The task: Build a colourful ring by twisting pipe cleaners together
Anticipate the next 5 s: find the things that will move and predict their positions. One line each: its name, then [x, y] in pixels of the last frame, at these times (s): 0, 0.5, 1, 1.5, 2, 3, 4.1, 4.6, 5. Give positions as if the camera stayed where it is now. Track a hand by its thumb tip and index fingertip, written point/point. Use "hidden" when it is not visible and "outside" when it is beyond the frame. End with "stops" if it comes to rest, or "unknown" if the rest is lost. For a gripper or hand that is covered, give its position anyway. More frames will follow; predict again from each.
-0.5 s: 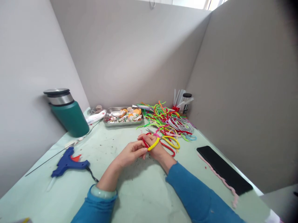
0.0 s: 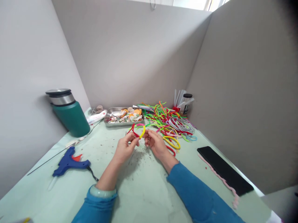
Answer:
multicoloured pipe cleaner ring with red tail: [142, 134] [144, 140] [140, 133] [140, 133] [141, 134] [141, 133] [141, 134] [138, 135] [141, 134]
left hand: [140, 139]/[139, 141] [143, 144]/[142, 146] [140, 139]/[139, 138] [141, 140]/[139, 138] [141, 141]/[139, 139] [141, 140]/[139, 139] [138, 141]/[138, 143] stops
right hand: [149, 132]/[144, 132] [146, 134]/[144, 139] [142, 139]/[140, 141] [141, 139]/[140, 141] [142, 140]/[141, 141] [141, 138]/[140, 141] [141, 138]/[141, 143] [139, 139]/[138, 140] [142, 137]/[142, 140]

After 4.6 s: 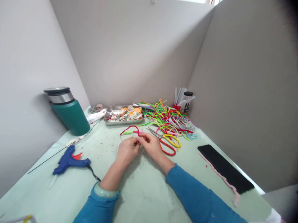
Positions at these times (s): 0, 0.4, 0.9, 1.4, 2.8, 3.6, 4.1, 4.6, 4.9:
right hand: [140, 138]/[139, 138] [143, 135]/[143, 138] [143, 135]/[144, 139] [141, 145]/[139, 145] [143, 140]/[139, 136] stops

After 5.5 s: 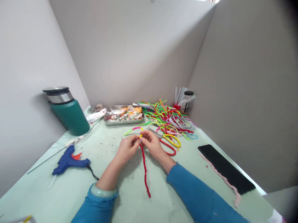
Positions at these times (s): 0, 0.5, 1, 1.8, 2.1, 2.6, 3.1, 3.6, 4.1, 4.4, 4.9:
left hand: [138, 141]/[141, 143] [139, 141]/[141, 143] [138, 138]/[139, 143] [136, 136]/[137, 141] [137, 138]/[139, 145] [137, 138]/[139, 144] [139, 140]/[141, 140] [139, 141]/[140, 135] [139, 141]/[141, 135] [140, 142]/[141, 134] [136, 135]/[135, 131]
right hand: [141, 139]/[141, 134] [141, 138]/[141, 134] [141, 137]/[141, 131] [138, 139]/[140, 145] [139, 141]/[139, 146] [142, 135]/[141, 139] [140, 136]/[140, 140] [141, 136]/[140, 140] [140, 138]/[139, 141] [140, 138]/[140, 140] [141, 136]/[143, 138]

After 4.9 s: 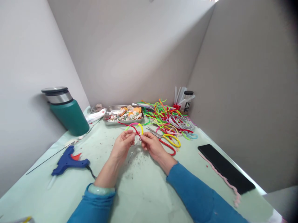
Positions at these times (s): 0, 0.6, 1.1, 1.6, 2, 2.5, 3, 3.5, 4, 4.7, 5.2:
left hand: [136, 135]/[134, 131] [139, 138]/[138, 136] [140, 142]/[141, 137] [140, 140]/[140, 137] [139, 137]/[137, 140] [141, 140]/[139, 140] [139, 139]/[138, 140] [139, 139]/[137, 141] [138, 139]/[139, 141] [137, 139]/[139, 139] [137, 139]/[139, 138]

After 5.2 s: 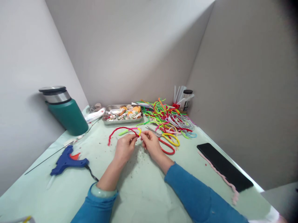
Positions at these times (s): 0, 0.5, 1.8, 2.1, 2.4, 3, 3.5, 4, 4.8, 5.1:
right hand: [141, 134]/[141, 135] [141, 137]/[140, 137] [139, 138]/[139, 140] [136, 143]/[136, 142] [138, 141]/[138, 144] [141, 138]/[138, 133] [141, 134]/[141, 138] [142, 135]/[142, 135] [140, 136]/[141, 137] [142, 134]/[143, 136]

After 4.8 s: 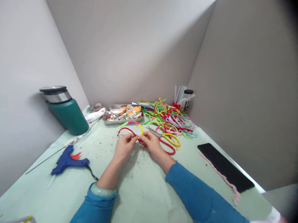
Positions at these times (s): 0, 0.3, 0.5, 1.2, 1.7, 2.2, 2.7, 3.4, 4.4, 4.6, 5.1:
multicoloured pipe cleaner ring with red tail: [142, 131] [143, 131] [144, 131] [142, 131] [130, 126] [128, 125] [139, 132] [136, 132] [139, 132] [139, 135] [139, 136]
left hand: [137, 137]/[137, 140] [139, 138]/[140, 140] [139, 139]/[140, 140] [139, 141]/[140, 144] [129, 132]/[130, 136] [126, 131]/[128, 134] [135, 139]/[138, 138] [132, 137]/[135, 138] [135, 136]/[137, 136] [137, 138]/[139, 138] [135, 140]/[137, 139]
right hand: [140, 136]/[141, 136] [142, 134]/[143, 136] [143, 134]/[144, 136] [142, 134]/[143, 137] [153, 127]/[151, 129] [156, 127]/[154, 128] [141, 138]/[139, 133] [141, 140]/[137, 141] [141, 139]/[137, 134] stops

